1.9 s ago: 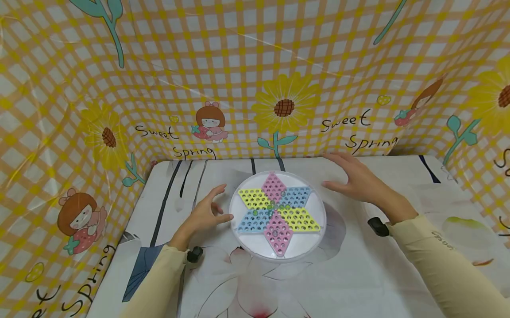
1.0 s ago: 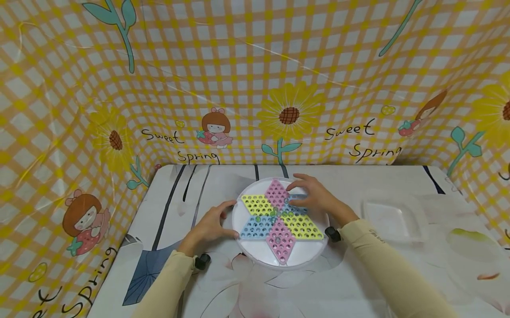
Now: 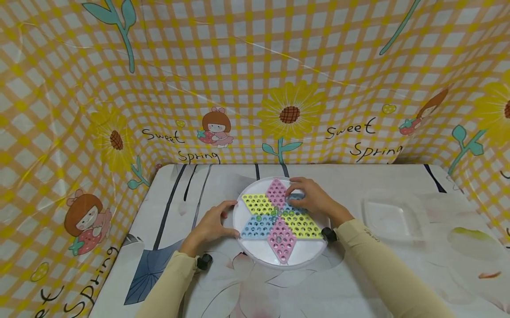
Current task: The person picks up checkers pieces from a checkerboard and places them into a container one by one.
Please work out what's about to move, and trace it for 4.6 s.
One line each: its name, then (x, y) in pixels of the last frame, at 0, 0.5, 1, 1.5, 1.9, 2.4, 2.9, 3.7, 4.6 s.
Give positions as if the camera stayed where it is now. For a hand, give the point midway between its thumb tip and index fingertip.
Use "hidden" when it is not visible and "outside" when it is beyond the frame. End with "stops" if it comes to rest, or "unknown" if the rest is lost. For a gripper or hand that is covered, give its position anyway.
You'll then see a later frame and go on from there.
clear bluish glass marble: (288, 200) (292, 186) (312, 175) (351, 172) (388, 179) (406, 190) (400, 195) (385, 209) (385, 209)
right hand: (300, 199) (305, 188) (325, 177) (362, 172) (398, 179) (418, 191) (410, 195) (401, 183) (351, 175)

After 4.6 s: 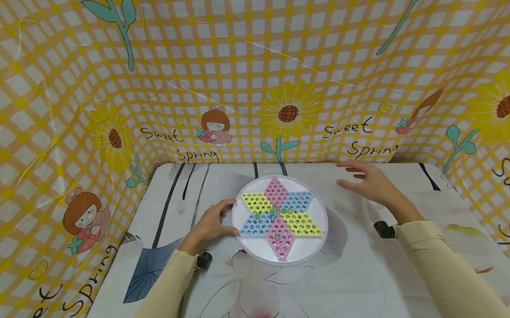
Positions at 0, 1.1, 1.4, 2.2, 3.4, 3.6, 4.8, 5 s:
yellow glass marble: (289, 211) (289, 211) (289, 211) (289, 210) (289, 202) (289, 199) (326, 181) (339, 179)
right hand: (348, 174) (309, 194) (305, 204) (304, 211) (302, 203) (302, 201) (337, 183) (350, 181)

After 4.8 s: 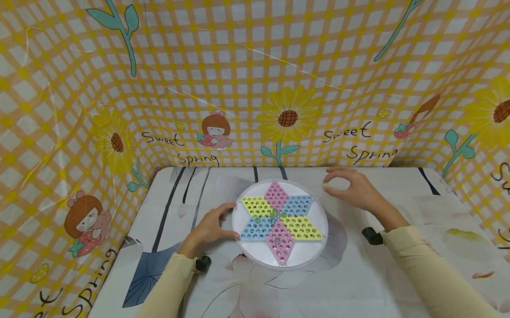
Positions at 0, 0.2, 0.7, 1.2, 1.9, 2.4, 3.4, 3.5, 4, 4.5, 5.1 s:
yellow glass marble: (325, 185) (338, 183) (373, 186) (395, 193) (387, 203) (381, 209) stops
right hand: (337, 187) (349, 185) (383, 186) (403, 192) (397, 194) (395, 187) (349, 176) (344, 177) (320, 191) (295, 220) (288, 242)

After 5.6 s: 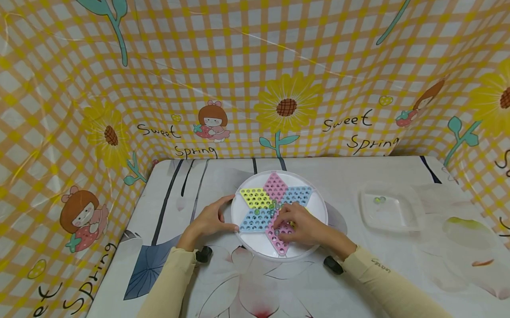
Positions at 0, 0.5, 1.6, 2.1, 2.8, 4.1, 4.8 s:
clear glass marble: (277, 232) (276, 231) (280, 213) (304, 192) (367, 174) (370, 196) (370, 196)
right hand: (289, 233) (289, 233) (293, 215) (316, 193) (379, 176) (390, 178) (386, 173)

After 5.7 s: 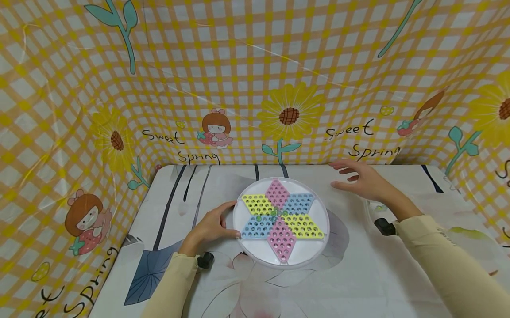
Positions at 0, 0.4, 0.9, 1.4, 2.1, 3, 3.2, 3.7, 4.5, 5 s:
green glass marble: (284, 214) (284, 214) (284, 214) (284, 214) (284, 211) (285, 208) (286, 204) (297, 189) (317, 181) (348, 179)
right hand: (342, 174) (317, 180) (302, 192) (296, 208) (298, 213) (299, 207) (301, 204) (309, 191) (329, 183) (358, 182)

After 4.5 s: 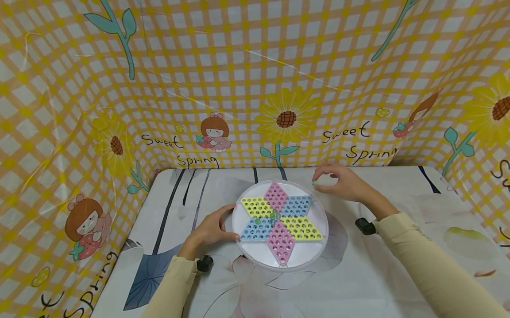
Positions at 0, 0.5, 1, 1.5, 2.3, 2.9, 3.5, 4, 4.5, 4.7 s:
green glass marble: (315, 183) (345, 181) (368, 185) (378, 190) hidden hidden hidden hidden hidden hidden
right hand: (327, 185) (355, 183) (378, 186) (388, 190) (386, 186) (373, 179) (343, 173) (310, 182) (295, 200) (291, 208)

